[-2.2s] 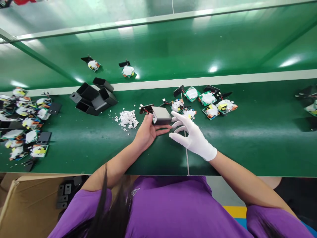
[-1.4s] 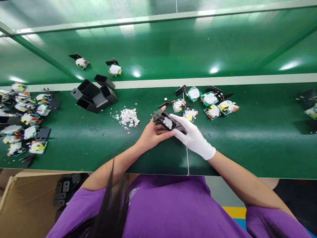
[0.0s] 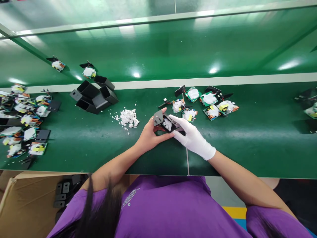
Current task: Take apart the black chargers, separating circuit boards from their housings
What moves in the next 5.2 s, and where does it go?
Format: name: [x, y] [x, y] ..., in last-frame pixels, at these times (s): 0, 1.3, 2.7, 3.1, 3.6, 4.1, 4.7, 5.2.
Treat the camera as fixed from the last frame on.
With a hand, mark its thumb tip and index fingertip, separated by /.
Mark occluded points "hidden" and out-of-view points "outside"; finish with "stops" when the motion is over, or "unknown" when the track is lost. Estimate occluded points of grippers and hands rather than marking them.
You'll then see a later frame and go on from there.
black charger housing: [171, 126] [154, 119] [169, 140] [170, 136] [169, 133] [163, 126] [203, 122] [204, 132]
left hand: [174, 134]/[165, 109] [140, 108]/[163, 127] [170, 146]/[172, 134] [173, 142]/[173, 126] [172, 139]/[171, 125] [168, 129]/[162, 117] [197, 118]/[196, 105] [193, 137]/[207, 123]
right hand: [171, 131]/[167, 116] [170, 134]/[164, 120] [168, 135]/[168, 129] [178, 124]/[176, 126] [178, 123]/[178, 126] [175, 131]/[172, 121] [225, 98]/[203, 84] [246, 128]/[198, 99]

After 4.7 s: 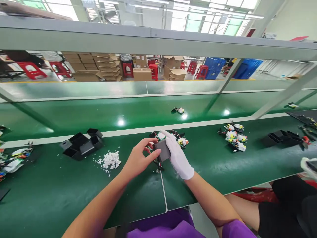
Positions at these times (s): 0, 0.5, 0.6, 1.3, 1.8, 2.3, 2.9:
black charger housing: [162, 150] [156, 152] [157, 152] [158, 156] [151, 152] [136, 160] [138, 170]
left hand: [157, 147]/[157, 141] [153, 157]/[152, 145] [153, 157]/[152, 146] [153, 161]/[153, 153] [149, 158]/[143, 147] [141, 167]/[140, 153] [140, 174]/[140, 157]
right hand: [165, 136]/[159, 130] [169, 146]/[153, 137] [168, 145]/[154, 136] [163, 150]/[150, 141] [149, 161]/[149, 140] [146, 165]/[142, 152] [146, 170]/[147, 173]

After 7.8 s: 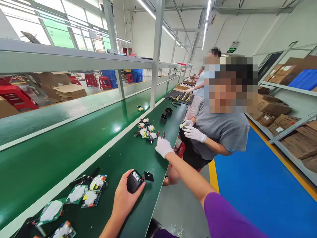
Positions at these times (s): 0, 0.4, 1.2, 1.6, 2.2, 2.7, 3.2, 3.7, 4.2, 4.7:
black charger housing: [134, 181] [115, 209] outside outside outside outside outside outside outside outside
circuit board with wired black plug cover: [137, 177] [121, 202] outside outside outside outside outside outside outside [116, 180]
red and black long-nose pliers: [164, 133] [145, 170] [93, 237] outside outside [102, 227] outside outside outside [130, 192]
left hand: [141, 180]/[133, 171] [123, 210]/[116, 192] outside outside outside outside outside outside outside outside

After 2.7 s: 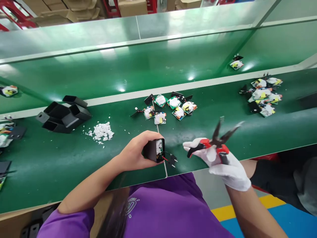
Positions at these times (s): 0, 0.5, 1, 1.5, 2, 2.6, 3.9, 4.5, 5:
black charger housing: [155, 150] [155, 152] [157, 153] [158, 158] [138, 168] [154, 141] hidden hidden hidden
circuit board with wired black plug cover: [159, 149] [162, 150] [164, 151] [163, 158] [214, 117] [198, 128] [186, 118] [186, 119] [191, 126]
red and black long-nose pliers: [216, 143] [190, 156] [186, 155] [185, 160] [240, 142] [209, 144] [211, 133] [200, 133] hidden
left hand: [160, 158]/[162, 139] [155, 153]/[165, 142] [157, 152]/[166, 144] [152, 155]/[166, 145] [140, 165]/[142, 152] [158, 146]/[157, 133] [186, 123]/[183, 110] [188, 130]/[185, 106] [194, 140]/[195, 111]
right hand: [207, 167]/[209, 161] [208, 162]/[192, 161] [206, 162]/[194, 163] [192, 166]/[192, 168] [237, 146]/[234, 150] [202, 149]/[204, 151] [206, 138]/[200, 134] [198, 135]/[199, 124] [192, 137]/[199, 108]

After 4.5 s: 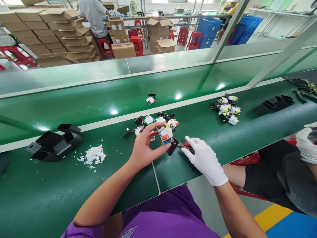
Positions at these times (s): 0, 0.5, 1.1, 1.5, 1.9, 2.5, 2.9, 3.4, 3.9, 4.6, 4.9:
black charger housing: hidden hidden hidden hidden hidden hidden hidden hidden [148, 160] [145, 163] [141, 164]
circuit board with wired black plug cover: [166, 134] [171, 139] [173, 138] [173, 139] [174, 138] [171, 140] [169, 137] [168, 147] [168, 151] [158, 163] [152, 165]
left hand: [169, 143]/[164, 125] [173, 150]/[173, 127] [169, 134]/[168, 148] [168, 133]/[166, 151] [169, 134]/[167, 150] [173, 138]/[169, 155] [165, 136]/[166, 151] [162, 148]/[161, 164] [151, 167]/[150, 151] [148, 171]/[146, 153] [147, 171]/[147, 152]
right hand: [183, 147]/[184, 138] [173, 148]/[175, 125] [170, 144]/[172, 124] [170, 145]/[172, 127] [170, 145]/[172, 127] [168, 147]/[167, 129] [183, 140]/[172, 126] [169, 159]/[168, 137] [172, 158]/[171, 141] [158, 174]/[161, 154] [154, 178]/[152, 159]

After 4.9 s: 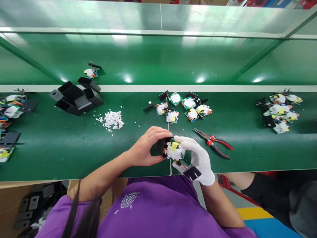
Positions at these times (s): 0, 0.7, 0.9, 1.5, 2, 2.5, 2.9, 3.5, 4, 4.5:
black charger housing: [163, 146] [160, 146] [159, 146] [156, 166] [161, 139] [164, 144] [160, 145] [160, 145] [179, 169] [197, 181]
circuit board with wired black plug cover: [175, 151] [173, 147] [172, 146] [169, 160] [176, 138] [179, 145] [173, 148] [173, 146] [203, 179] [223, 193]
left hand: [166, 154]/[175, 136] [171, 160]/[170, 135] [171, 159]/[171, 136] [166, 146]/[173, 165] [171, 157]/[165, 125] [170, 155]/[170, 134] [169, 155]/[171, 135] [168, 155]/[170, 136] [186, 193]/[193, 160] [201, 204]/[211, 172]
right hand: [173, 163]/[179, 145] [170, 159]/[176, 139] [168, 157]/[175, 138] [178, 178]/[161, 145] [169, 147]/[176, 127] [167, 155]/[182, 134] [163, 158]/[176, 136] [163, 156]/[175, 138] [192, 189]/[207, 164] [207, 197]/[230, 179]

